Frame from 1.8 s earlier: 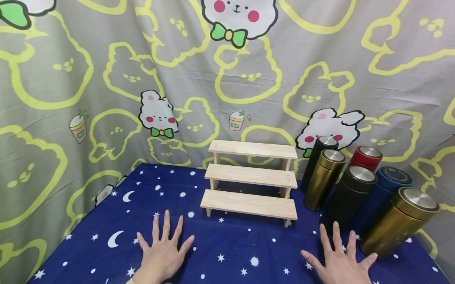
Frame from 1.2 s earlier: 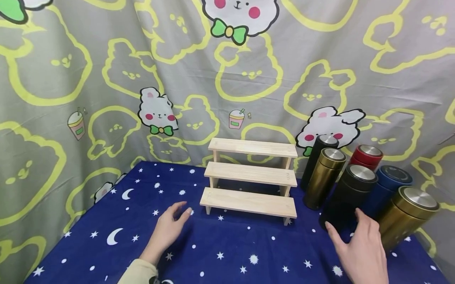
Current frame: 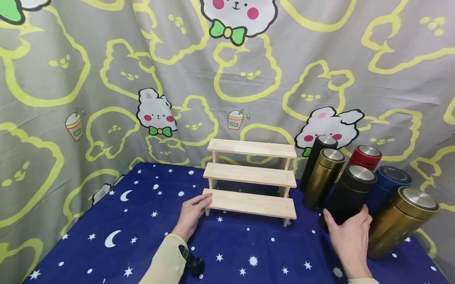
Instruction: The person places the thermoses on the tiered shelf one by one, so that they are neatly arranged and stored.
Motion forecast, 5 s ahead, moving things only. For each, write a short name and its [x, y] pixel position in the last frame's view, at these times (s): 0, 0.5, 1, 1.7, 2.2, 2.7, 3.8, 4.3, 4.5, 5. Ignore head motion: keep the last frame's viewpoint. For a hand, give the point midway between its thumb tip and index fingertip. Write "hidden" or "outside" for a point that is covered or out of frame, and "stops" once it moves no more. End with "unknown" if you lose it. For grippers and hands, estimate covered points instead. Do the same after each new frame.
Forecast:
black thermos: [348, 198] [347, 198] [344, 201] [338, 191] [317, 178] [302, 171] [269, 152] [260, 147] [257, 142] [250, 133]
right hand: [350, 208] [351, 208] [349, 209] [340, 199] [319, 186] [304, 178] [271, 161] [260, 153] [258, 149] [251, 139]

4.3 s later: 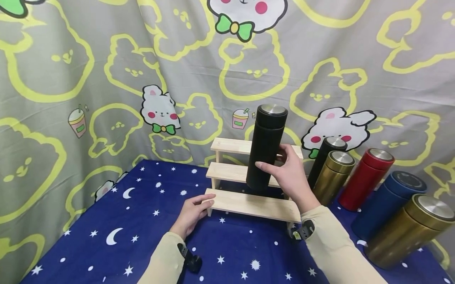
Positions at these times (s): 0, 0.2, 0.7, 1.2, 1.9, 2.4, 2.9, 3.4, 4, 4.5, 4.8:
black thermos: [265, 148] [263, 142] [255, 133] [252, 126] [248, 117] [250, 113] [247, 112] [243, 114] stops
right hand: [266, 154] [263, 150] [256, 139] [252, 133] [249, 123] [251, 119] [248, 118] [244, 118] [245, 121] [258, 130] [264, 141]

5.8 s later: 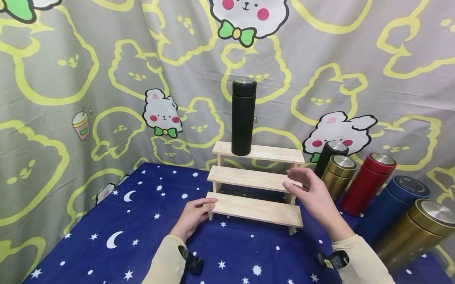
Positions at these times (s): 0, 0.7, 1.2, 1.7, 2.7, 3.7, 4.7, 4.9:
gold thermos: [414, 235] [414, 235] [414, 235] [414, 235] [414, 235] [410, 235] [406, 233] [398, 230]
right hand: [289, 177] [310, 191] [333, 207] [359, 232] [430, 249] [401, 246] [392, 241] [387, 239]

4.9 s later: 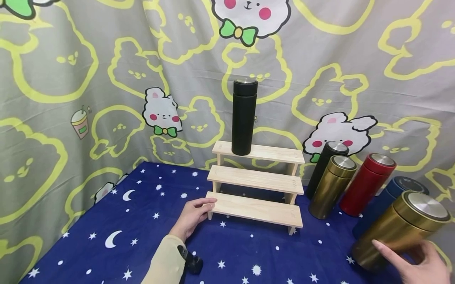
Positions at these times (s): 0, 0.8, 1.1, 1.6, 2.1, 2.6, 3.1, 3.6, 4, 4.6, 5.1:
gold thermos: [400, 231] [366, 199] [350, 191] [333, 181] [325, 172] [315, 165] [304, 159] [302, 149] [296, 137] [292, 126] [290, 123]
right hand: [386, 239] [357, 208] [344, 199] [328, 187] [321, 179] [311, 171] [301, 163] [299, 152] [293, 141] [290, 128] [289, 125]

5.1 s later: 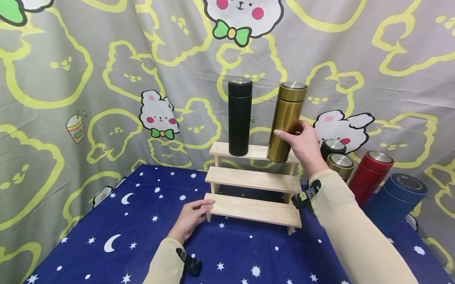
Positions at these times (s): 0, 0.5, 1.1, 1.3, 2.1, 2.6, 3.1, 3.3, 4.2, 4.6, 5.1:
gold thermos: [339, 169] [339, 169] [339, 169] [339, 169] [339, 169] [339, 169] [339, 169] [339, 169] [339, 169] [339, 169] [329, 185]
right hand: [285, 124] [284, 124] [284, 124] [285, 124] [300, 145] [310, 169] [329, 191] [335, 199] [342, 201] [339, 194] [336, 190]

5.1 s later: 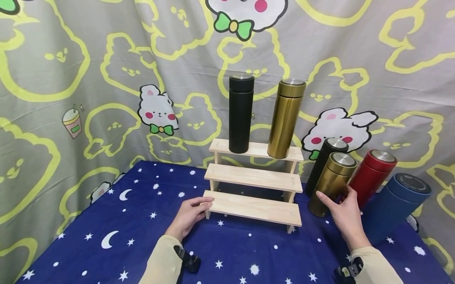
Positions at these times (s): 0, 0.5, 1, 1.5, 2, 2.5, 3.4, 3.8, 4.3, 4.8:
gold thermos: [331, 185] [330, 185] [331, 185] [328, 184] [334, 185] [329, 183] [315, 174] [303, 169] [291, 164] [274, 153]
right hand: [337, 189] [335, 188] [335, 189] [334, 188] [339, 189] [337, 188] [322, 176] [307, 173] [288, 170] [273, 157]

